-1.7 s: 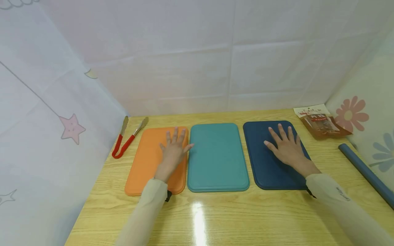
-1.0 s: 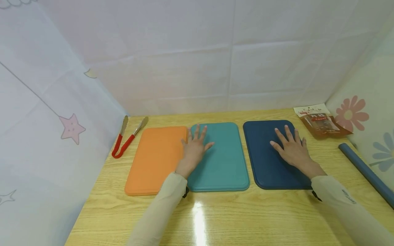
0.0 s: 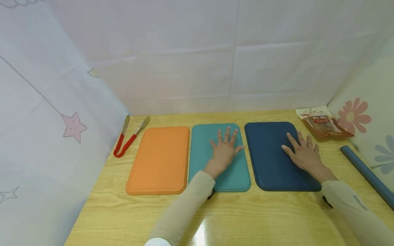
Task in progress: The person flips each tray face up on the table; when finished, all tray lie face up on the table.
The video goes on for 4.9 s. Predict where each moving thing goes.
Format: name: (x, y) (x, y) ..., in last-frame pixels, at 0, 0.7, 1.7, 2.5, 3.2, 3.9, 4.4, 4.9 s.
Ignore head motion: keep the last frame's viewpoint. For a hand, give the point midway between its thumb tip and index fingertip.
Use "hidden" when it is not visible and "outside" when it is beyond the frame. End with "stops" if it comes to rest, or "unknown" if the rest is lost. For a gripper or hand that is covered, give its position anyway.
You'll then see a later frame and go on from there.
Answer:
dark blue tray: (279, 155) (279, 155) (279, 155) (279, 155) (280, 155) (282, 153) (285, 152) (285, 150)
left hand: (235, 137) (263, 145) (265, 154) (265, 155) (265, 156) (265, 155) (263, 153) (262, 152)

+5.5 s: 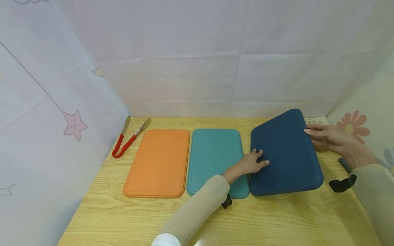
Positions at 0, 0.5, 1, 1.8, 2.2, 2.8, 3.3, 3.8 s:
dark blue tray: (284, 154) (283, 153) (281, 151) (280, 149) (277, 149) (276, 148) (272, 148) hidden
left hand: (260, 156) (263, 158) (276, 157) (288, 146) (284, 141) (281, 137) (275, 137) unknown
right hand: (303, 128) (299, 123) (295, 120) (288, 117) (285, 115) (280, 113) (274, 113) unknown

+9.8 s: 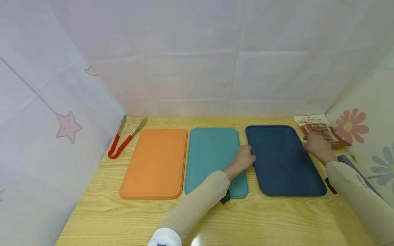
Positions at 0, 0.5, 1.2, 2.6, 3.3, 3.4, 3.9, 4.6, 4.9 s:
teal tray: (215, 162) (215, 162) (215, 162) (219, 159) (221, 159) (221, 159) (224, 160) (229, 157) (231, 155)
left hand: (246, 154) (220, 145) (193, 152) (197, 155) (196, 155) (196, 156) (197, 164) (211, 179) (215, 183)

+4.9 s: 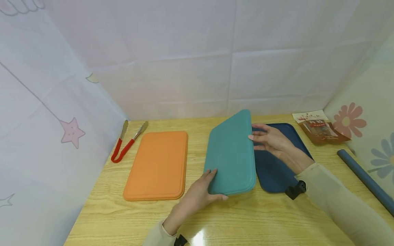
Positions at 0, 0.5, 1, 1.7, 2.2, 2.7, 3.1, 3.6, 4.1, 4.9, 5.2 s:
teal tray: (230, 154) (232, 152) (231, 150) (228, 150) (224, 152) (223, 154) (222, 154) (220, 154) (219, 157) (223, 168) (223, 168)
left hand: (216, 182) (220, 182) (221, 178) (221, 171) (223, 170) (218, 168) (211, 166) (201, 163) (191, 162) (188, 156) (186, 155)
right hand: (246, 130) (242, 125) (235, 120) (226, 122) (221, 122) (221, 123) (230, 140) (234, 154) (237, 157) (240, 157) (242, 155)

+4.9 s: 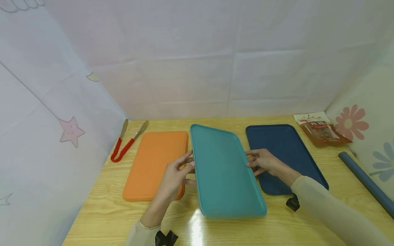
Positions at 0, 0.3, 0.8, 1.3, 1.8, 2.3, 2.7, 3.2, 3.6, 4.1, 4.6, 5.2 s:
teal tray: (223, 169) (223, 169) (225, 163) (223, 162) stops
left hand: (188, 157) (187, 156) (189, 156) (190, 159) (189, 158) (190, 159) (192, 160) (191, 160) (178, 151) (143, 153) (140, 160) (138, 160)
right hand: (241, 158) (243, 156) (245, 151) (242, 149) (238, 150) (238, 150) (240, 150) (241, 152) (237, 144) (214, 143) (183, 150) (173, 157)

